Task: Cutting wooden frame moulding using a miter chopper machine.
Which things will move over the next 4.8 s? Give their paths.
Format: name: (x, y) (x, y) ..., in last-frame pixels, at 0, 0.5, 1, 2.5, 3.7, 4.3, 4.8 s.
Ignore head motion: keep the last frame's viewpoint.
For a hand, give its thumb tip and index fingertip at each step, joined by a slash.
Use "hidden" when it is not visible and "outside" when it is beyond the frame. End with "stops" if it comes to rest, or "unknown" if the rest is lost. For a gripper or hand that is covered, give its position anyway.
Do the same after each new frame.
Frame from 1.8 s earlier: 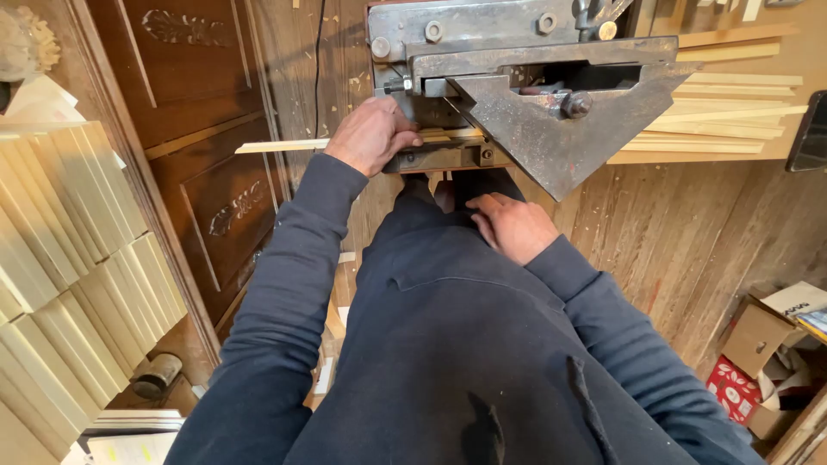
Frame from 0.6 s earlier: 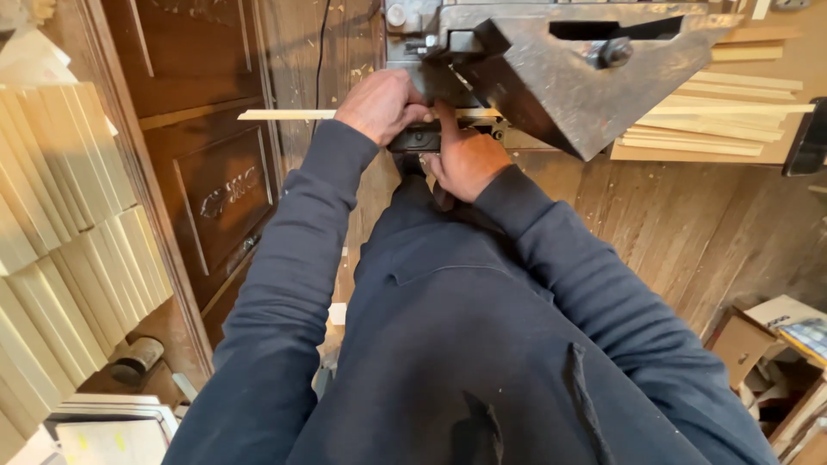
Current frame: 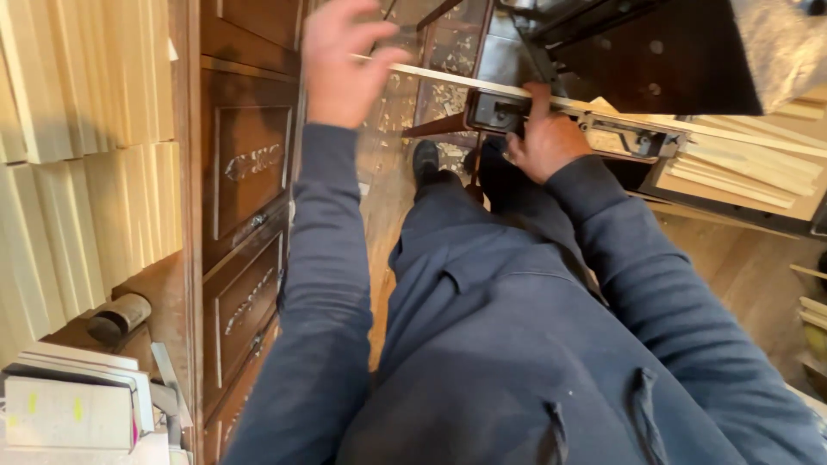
short pale wooden moulding strip: (468, 83) (446, 82) (451, 83) (467, 82) (482, 90) stops
long pale wooden moulding strip: (717, 132) (717, 132) (717, 132) (717, 132) (747, 156) (749, 150) (754, 147)
left hand: (399, 52)/(384, 33) (341, 73)/(334, 52) (349, 69)/(344, 56) (525, 91)/(522, 84) (544, 100)/(545, 90) (538, 99)/(531, 86) (536, 101)/(533, 83)
right hand: (511, 136)/(535, 85) (510, 142)/(532, 88) (512, 145)/(534, 91) (588, 175)/(591, 167) (686, 138)/(682, 142) (705, 127)/(679, 145) (709, 124)/(679, 144)

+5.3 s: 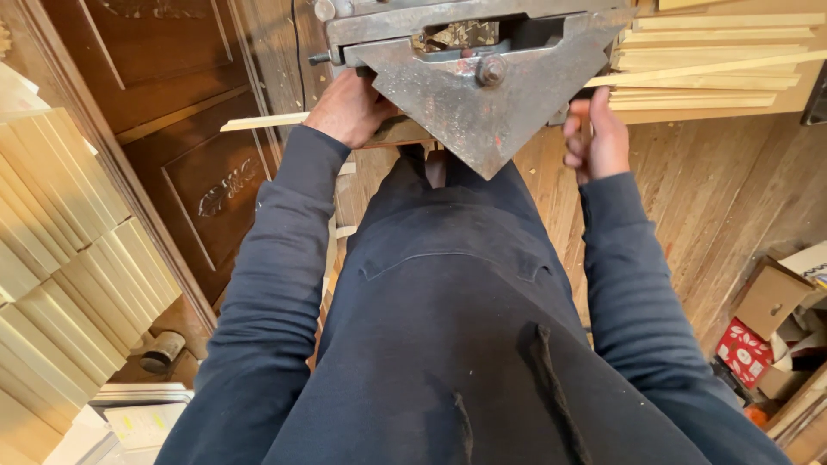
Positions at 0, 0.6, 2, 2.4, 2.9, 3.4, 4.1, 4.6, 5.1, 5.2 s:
left hand: (403, 104)/(398, 80) (403, 108)/(406, 98) (394, 103)/(398, 91) (403, 104)/(401, 76) (400, 104)/(400, 81) (402, 102)/(408, 94) stops
right hand: (608, 90)/(581, 105) (589, 125)/(586, 111) (522, 96)/(527, 75) (509, 106)/(511, 78) (506, 105)/(508, 76) (501, 100)/(506, 71) (512, 101)/(519, 80) (527, 101)/(531, 82) (505, 110)/(510, 76) (509, 104)/(511, 78)

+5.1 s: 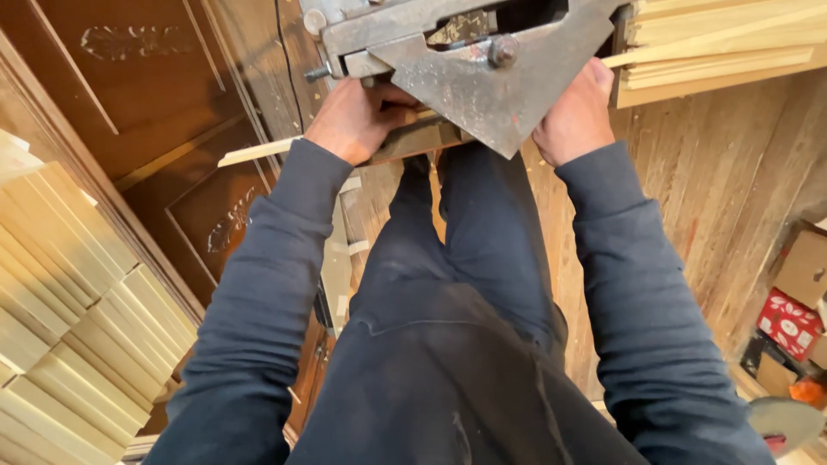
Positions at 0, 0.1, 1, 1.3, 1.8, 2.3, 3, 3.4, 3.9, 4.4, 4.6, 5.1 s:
long pale wooden moulding strip: (685, 43) (690, 41) (685, 45) (680, 48) (668, 47) (666, 47) (656, 48) (679, 43) (675, 53) stops
left hand: (408, 117)/(407, 104) (408, 117)/(411, 103) (406, 116)/(407, 105) (409, 115)/(411, 104) (410, 115)/(412, 100) (406, 111)/(402, 95) (412, 107)/(403, 85) (410, 114)/(407, 100) stops
right hand: (516, 110)/(518, 74) (520, 103)/(519, 75) (529, 96)/(524, 74) (530, 95)/(527, 77) (533, 97)/(524, 78) (527, 98)/(524, 75) (526, 94)/(524, 75) (526, 96)/(523, 81) (530, 99)/(524, 75) (527, 106)/(516, 74) (525, 104)/(523, 74) (520, 103)/(515, 75)

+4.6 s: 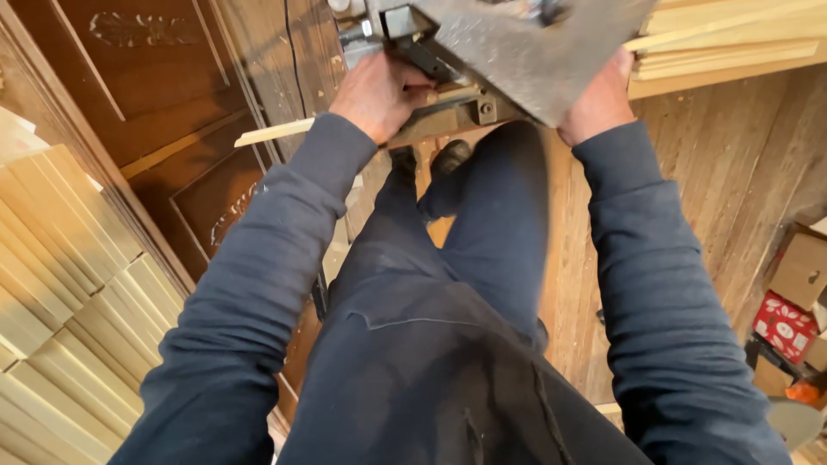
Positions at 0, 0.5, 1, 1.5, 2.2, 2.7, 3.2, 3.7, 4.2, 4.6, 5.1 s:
short pale wooden moulding strip: (351, 116) (360, 116) (359, 114) (353, 121) (365, 120) (369, 120) (368, 123) (367, 121) (361, 122) (366, 125) (358, 122)
long pale wooden moulding strip: (698, 30) (704, 29) (712, 34) (673, 30) (683, 34) stops
small wooden spacer block: hidden hidden hidden hidden (636, 70) hidden hidden hidden hidden (445, 137) (443, 126)
left hand: (428, 95)/(430, 82) (431, 93)/(430, 80) (435, 96)/(431, 83) (425, 107)/(425, 92) (432, 103)/(435, 93) (439, 101)/(441, 93) (438, 106)/(435, 96) (434, 105)/(432, 93) (431, 105)/(429, 92) (433, 103)/(429, 94) (424, 115)/(398, 106)
right hand: (550, 84)/(549, 53) (546, 82)/(542, 54) (546, 85)/(545, 59) (556, 80)/(554, 59) (624, 73)/(634, 62) (499, 109)/(489, 95) (525, 82)/(497, 84) (519, 91)/(491, 89) (514, 118)/(492, 106) (444, 141)/(445, 82) (434, 134)/(448, 93)

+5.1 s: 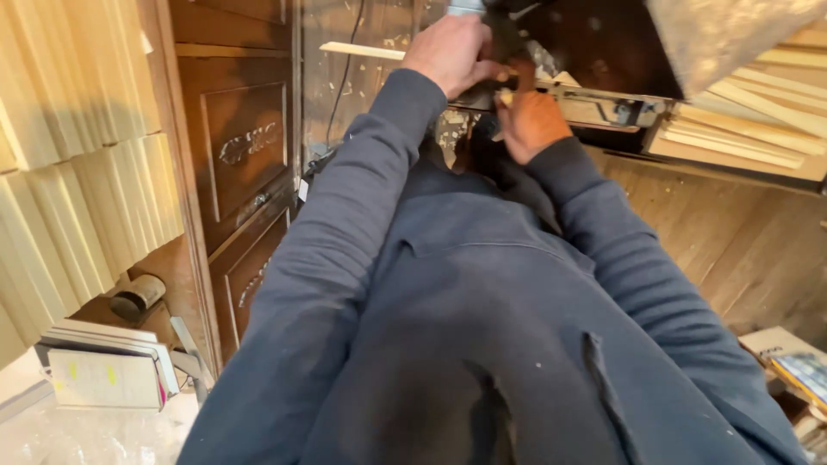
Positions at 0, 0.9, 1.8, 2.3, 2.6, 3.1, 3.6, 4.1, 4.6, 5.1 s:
short pale wooden moulding strip: (433, 61) (431, 72) (471, 69) (490, 68) (491, 60) (491, 67) (503, 71) (497, 72) (495, 72) (497, 64)
small wooden spacer block: (505, 98) (499, 107) (499, 102) (484, 99) (497, 84) (500, 93) (504, 97) (497, 103) (495, 103) (500, 95)
left hand: (502, 72)/(480, 57) (331, 63)/(325, 46) (415, 44)/(409, 39) (431, 56)/(417, 66) (436, 53)/(415, 62) (442, 56)/(421, 67) (448, 58)/(423, 69) (443, 56)/(415, 68) (440, 59)/(417, 68) (448, 51)/(416, 61)
right hand: (495, 102)/(522, 69) (491, 113)/(510, 77) (499, 115)/(520, 62) (488, 112)/(508, 62) (505, 79)/(512, 50) (511, 83)/(515, 57) (522, 72)/(523, 47) (504, 113)/(524, 68) stops

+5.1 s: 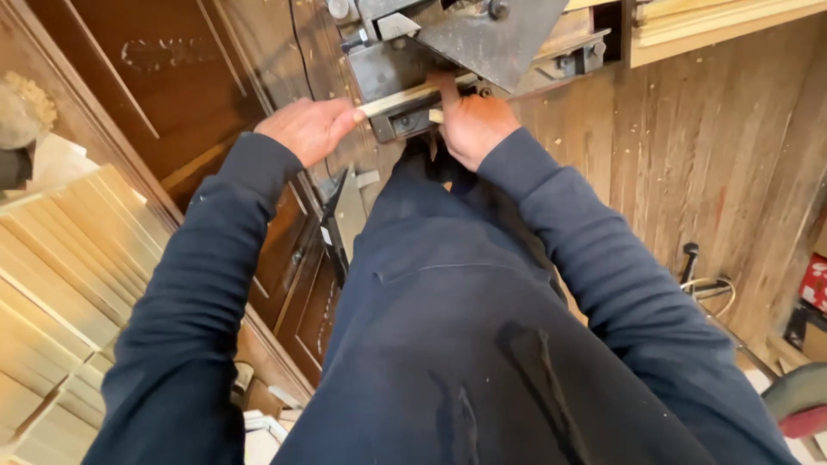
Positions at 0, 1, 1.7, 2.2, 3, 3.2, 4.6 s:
short pale wooden moulding strip: (416, 93) (324, 190) (405, 254) (431, 276) (558, 227) (569, 213) (560, 200)
small wooden spacer block: (435, 116) (448, 124) (540, 241) (572, 287) (554, 300) (550, 299) (541, 293)
thin wooden spacer stick: hidden (429, 114) (514, 250) (539, 279) (520, 301) (519, 305) (511, 302)
left hand: (360, 113)/(343, 128) (301, 213)/(355, 234) (417, 302)/(415, 300) (451, 309)/(443, 301) (533, 302)/(535, 280) (542, 298)/(540, 276) (541, 293)/(531, 272)
right hand: (443, 131)/(442, 84) (445, 134)/(444, 94) (531, 249)/(533, 243) (551, 277)/(555, 270) (534, 288)/(535, 284) (532, 288)/(532, 283) (530, 286)/(521, 278)

